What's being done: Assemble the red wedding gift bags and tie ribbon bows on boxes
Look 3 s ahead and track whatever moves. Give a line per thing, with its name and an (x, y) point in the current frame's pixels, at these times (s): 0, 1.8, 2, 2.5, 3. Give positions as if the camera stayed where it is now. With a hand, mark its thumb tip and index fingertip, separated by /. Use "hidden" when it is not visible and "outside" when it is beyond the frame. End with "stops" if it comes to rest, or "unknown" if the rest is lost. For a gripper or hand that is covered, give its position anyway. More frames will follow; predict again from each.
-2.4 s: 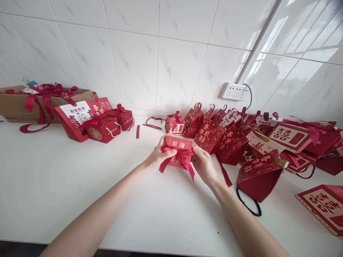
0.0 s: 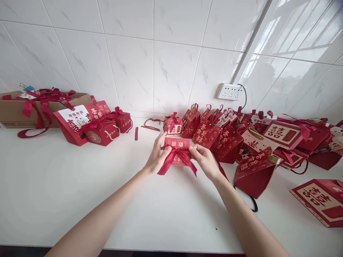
red gift box with ribbon bow: (177, 152) (181, 151) (181, 151) (181, 152) (193, 144)
left hand: (172, 146)/(168, 136) (170, 146)/(167, 152) (170, 146)/(167, 152) (175, 150)/(168, 142) (176, 159)/(177, 149)
right hand: (189, 147)/(194, 156) (195, 143)/(195, 153) (194, 146)/(195, 150) (183, 169)/(190, 135) (196, 161)/(203, 130)

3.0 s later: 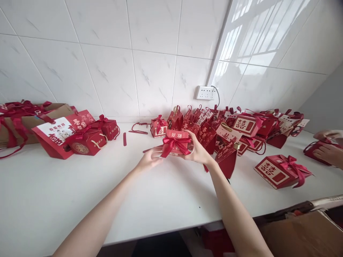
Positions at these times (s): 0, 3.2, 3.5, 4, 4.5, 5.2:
red floral gift bag with gold handle: (226, 158) (226, 158) (226, 158) (226, 158) (224, 162) (193, 159)
left hand: (164, 159)/(164, 150) (159, 157)/(161, 156) (160, 161)/(162, 157) (158, 162)/(161, 158) (160, 161)/(161, 157) (176, 175)/(170, 149)
right hand: (180, 158)/(184, 131) outside (310, 170)/(305, 167) (231, 132)/(237, 135) (228, 151)/(239, 144) (216, 153)/(208, 148)

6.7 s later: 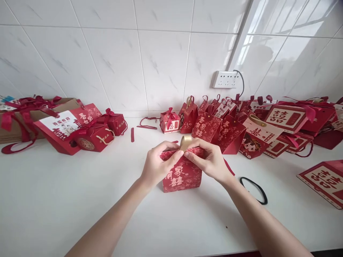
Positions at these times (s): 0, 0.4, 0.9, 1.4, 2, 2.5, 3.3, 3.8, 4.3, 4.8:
red floral gift bag with gold handle: (182, 171) (181, 172) (181, 174) (181, 173) (182, 174) (184, 176) (185, 178) (185, 179) (184, 179) (188, 194)
left hand: (180, 152)/(178, 154) (182, 155)/(178, 159) (181, 156)/(183, 154) (184, 156)/(182, 153) (184, 156)/(183, 155) (187, 158)/(187, 158) (187, 161)/(181, 166) (186, 160)/(182, 166) (189, 159)/(183, 165) (181, 151)/(188, 158)
right hand: (184, 153)/(185, 154) (187, 155)/(189, 159) (187, 155)/(189, 159) (188, 155)/(187, 158) (188, 157)/(191, 161) (192, 153)/(190, 157) (189, 154)/(188, 150) (189, 157)/(184, 156) (189, 154)/(190, 156) (195, 157)/(195, 162)

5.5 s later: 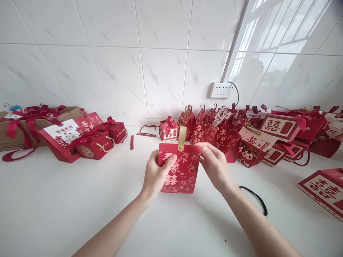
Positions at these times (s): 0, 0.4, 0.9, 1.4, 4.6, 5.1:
red floral gift bag with gold handle: (179, 168) (221, 209) (252, 217) (245, 218) hidden hidden
red double-happiness box with ribbon bow: (324, 191) (324, 191) (324, 191) (324, 191) (324, 191) (300, 183)
left hand: (176, 155)/(168, 159) (181, 187)/(199, 175) (222, 210)/(225, 195) (213, 207)/(220, 190) (188, 185)/(189, 191) (189, 192)/(193, 190)
right hand: (203, 146)/(194, 147) (243, 141)/(220, 146) (250, 245)/(243, 202) (223, 157)/(211, 160) unknown

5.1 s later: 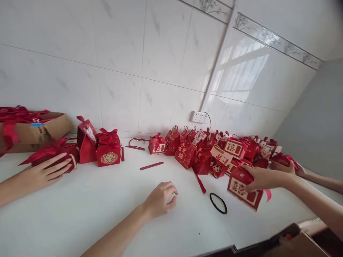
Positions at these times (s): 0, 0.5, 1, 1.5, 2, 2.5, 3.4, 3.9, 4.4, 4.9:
red double-happiness box with ribbon bow: (246, 186) (160, 163) (165, 172) (168, 170) (166, 171) (165, 169) (164, 169) (161, 169) (159, 172) (158, 172)
left hand: (175, 197)/(178, 195) (164, 178)/(147, 153) (164, 189)/(162, 160) (160, 169)/(164, 160) (162, 171)/(160, 170) (159, 166)/(151, 170) (157, 163)/(149, 171) (156, 161)/(150, 165) (156, 163)/(148, 158) (155, 163)/(147, 158)
right hand: (245, 186)/(237, 165) (158, 169)/(167, 150) (169, 167)/(173, 157) (169, 166)/(173, 156) (176, 161)/(175, 161) (175, 162)/(176, 169) (176, 164)/(173, 169) (174, 163)/(170, 167) (169, 167)/(170, 173) (170, 185)/(173, 184)

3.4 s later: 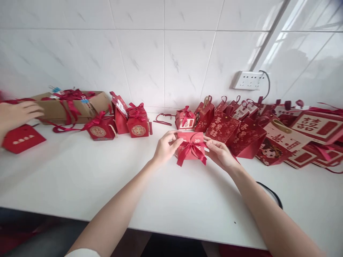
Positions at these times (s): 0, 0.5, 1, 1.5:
left hand: (182, 139)/(173, 146) (181, 136)/(175, 140) (181, 138)/(172, 132) (180, 139)/(172, 133)
right hand: (206, 142)/(202, 147) (203, 140)/(198, 145) (197, 144)/(198, 151) (198, 164)/(200, 163)

